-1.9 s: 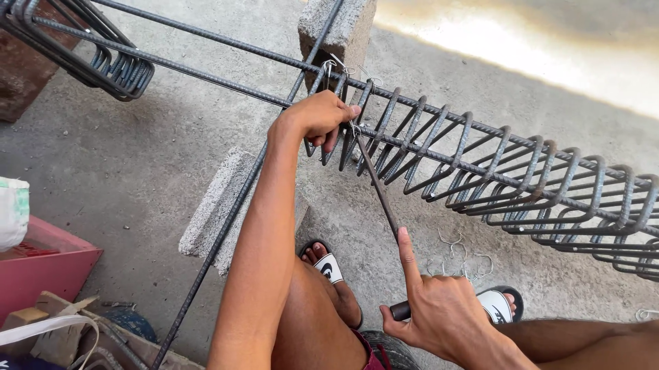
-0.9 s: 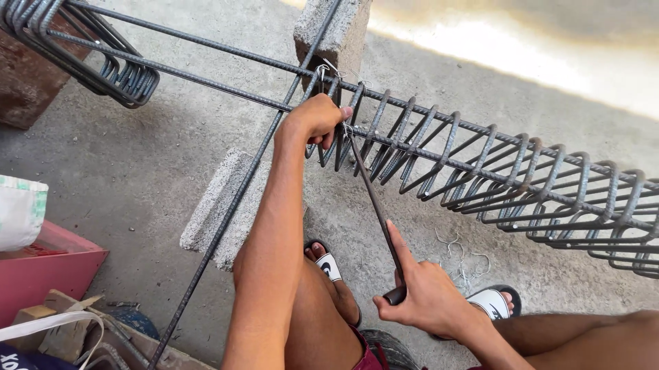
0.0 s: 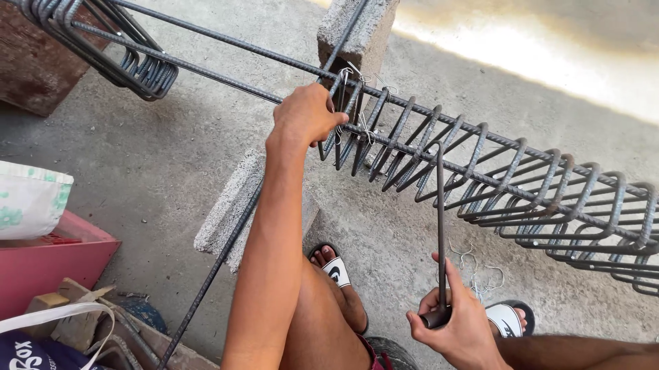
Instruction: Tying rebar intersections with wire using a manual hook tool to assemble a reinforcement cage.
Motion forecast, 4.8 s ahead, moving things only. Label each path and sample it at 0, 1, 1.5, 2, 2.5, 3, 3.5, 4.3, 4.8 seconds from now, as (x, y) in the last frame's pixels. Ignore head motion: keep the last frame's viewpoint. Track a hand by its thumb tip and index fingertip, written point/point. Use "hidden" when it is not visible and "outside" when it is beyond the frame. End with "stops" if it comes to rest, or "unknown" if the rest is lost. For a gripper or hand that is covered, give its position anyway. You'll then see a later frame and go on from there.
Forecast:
metal hook tool with T-handle: (442, 231) (450, 308) (475, 275) (439, 282) (426, 237) (433, 236) (428, 236) (411, 274) (585, 362)
left hand: (345, 119)/(330, 122) (350, 85)/(329, 87) (399, 90)/(381, 103) (408, 94)/(390, 105) (409, 90)/(390, 101) (376, 68)/(366, 90) (376, 71)/(364, 90) (404, 75)/(385, 95) (419, 255)/(392, 276)
right hand: (411, 319)/(436, 256) outside/(466, 334) (462, 282)/(464, 302) (447, 289)/(436, 301) (445, 265)/(441, 259) (459, 247)/(460, 240) (453, 242)/(449, 240) (434, 283)/(441, 274) outside

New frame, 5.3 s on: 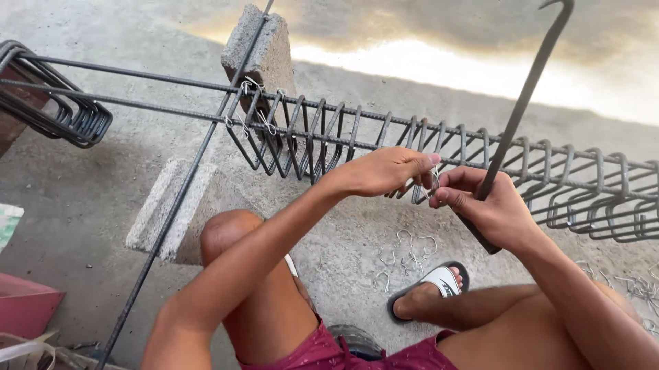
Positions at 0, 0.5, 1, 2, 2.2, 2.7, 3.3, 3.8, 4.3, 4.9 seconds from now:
metal hook tool with T-handle: (512, 128) (453, 100) (428, 104) (410, 121) (403, 136) (405, 136) (393, 149) (399, 142) (389, 148) (381, 151)
short piece of tie wire: (433, 182) (410, 154) (391, 139) (393, 164) (393, 167) (394, 158) (394, 171) (391, 170) (383, 173) (377, 171)
left hand: (433, 159)/(426, 189) (415, 149)/(401, 179) (382, 116)/(395, 145) (376, 163)/(361, 177) (378, 164)/(379, 185) (385, 148)/(373, 170) (384, 171)/(373, 191) (373, 165)/(357, 186) (370, 173)/(352, 189) (362, 166)/(354, 178)
right hand: (437, 194)/(437, 191) (414, 158)/(415, 164) (414, 138)/(411, 169) (404, 161)/(417, 187) (402, 161)/(416, 187) (404, 159)/(422, 180) (399, 170)/(419, 192) (399, 168)/(412, 192) (390, 173)/(401, 194) (384, 175)/(391, 196)

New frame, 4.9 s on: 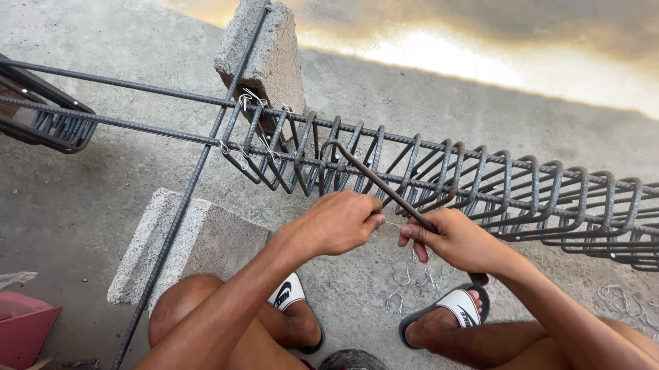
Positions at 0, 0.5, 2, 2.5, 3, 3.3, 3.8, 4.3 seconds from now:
metal hook tool with T-handle: (397, 199) (408, 202) (370, 227) (354, 231) (352, 217) (423, 141) (409, 160) (336, 170)
short piece of tie wire: (393, 225) (407, 240) (396, 222) (382, 207) (377, 203) (386, 179) hidden hidden
left hand: (376, 223)/(367, 231) (392, 225)/(386, 238) (390, 212)/(379, 240) (388, 184)/(378, 211) (390, 169)/(381, 189) (384, 153)/(398, 157) (222, 87)/(228, 97) (267, 129)/(262, 130)
right hand: (402, 230)/(408, 253) (411, 245)/(397, 258) (405, 246)/(410, 254) (403, 237)/(396, 224) (385, 226)/(386, 222) (399, 189)/(386, 202) (404, 176)/(387, 183) (335, 185)/(319, 178)

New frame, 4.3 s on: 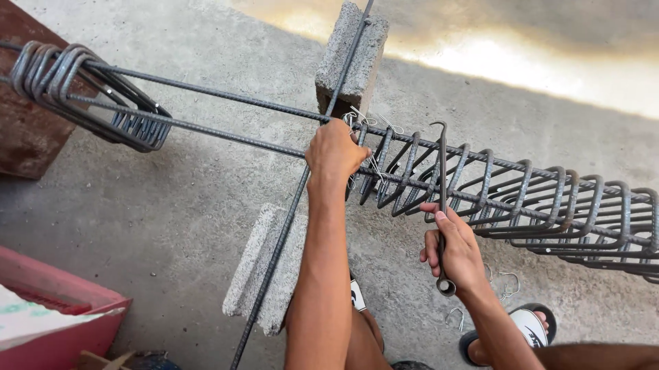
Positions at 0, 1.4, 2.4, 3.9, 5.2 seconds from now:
metal hook tool with T-handle: (443, 200) (397, 193) (381, 226) (357, 213) (486, 161)
left hand: (364, 149)/(358, 149) (369, 181)/(370, 192) (343, 150)/(339, 157) (338, 131)/(336, 144) (414, 106)/(428, 128)
right hand: (442, 216)/(421, 206) (404, 196)/(382, 201) (377, 244)/(367, 260) (358, 220)/(344, 237) (461, 177)/(454, 180)

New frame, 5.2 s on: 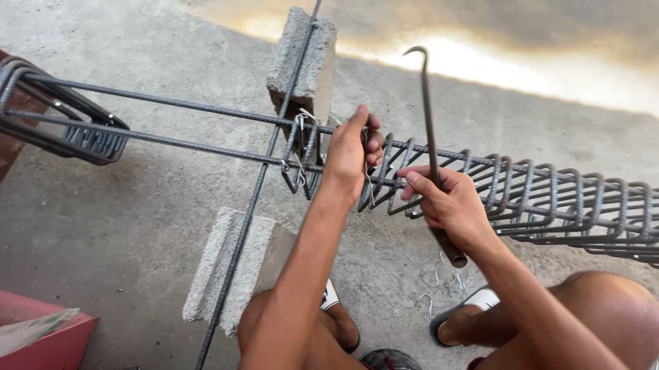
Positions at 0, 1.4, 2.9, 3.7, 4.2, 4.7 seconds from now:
metal hook tool with T-handle: (432, 154) (390, 151) (378, 133) (377, 124) (384, 100) (386, 96)
short piece of tie wire: (399, 182) (387, 177) (370, 157) hidden hidden hidden
left hand: (360, 106)/(376, 126) (357, 130)/(356, 135) (346, 120)/(347, 119) (348, 117)/(354, 117) (355, 117)/(367, 107) (354, 116)/(356, 110)
right hand: (410, 172)/(407, 175) (392, 188)/(394, 174) (374, 161)/(373, 148) (376, 155)/(374, 138) (385, 138)/(384, 118) (387, 133)/(385, 115)

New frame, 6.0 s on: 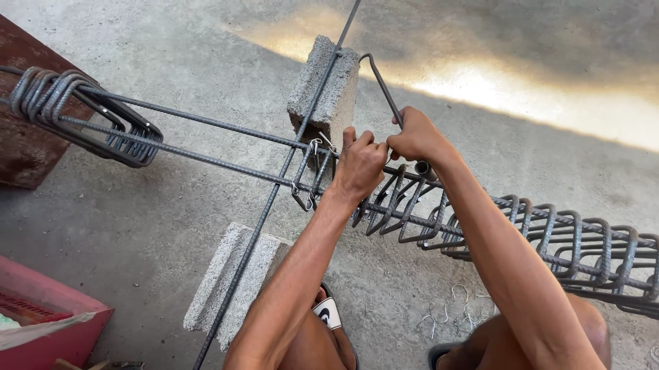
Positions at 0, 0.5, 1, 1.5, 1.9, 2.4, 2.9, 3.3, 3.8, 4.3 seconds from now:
metal hook tool with T-handle: (394, 111) (390, 112) (462, 160) (496, 237) (449, 252) (430, 230) (422, 223) (425, 232) (434, 240) (432, 238)
short piece of tie wire: (389, 154) (383, 158) hidden hidden hidden (381, 168) (381, 163) hidden hidden hidden
left hand: (374, 156)/(380, 155) (394, 165)/(375, 152) (397, 163)/(380, 158) (397, 155)/(378, 155) stops
right hand: (388, 141)/(392, 126) (383, 139)/(389, 128) (466, 182)/(460, 178) (500, 256)/(487, 259) (453, 271)/(450, 261) (453, 258)/(443, 231) (449, 251)/(430, 208) (431, 255)/(426, 220) (435, 289)/(446, 228) (424, 342)/(442, 230)

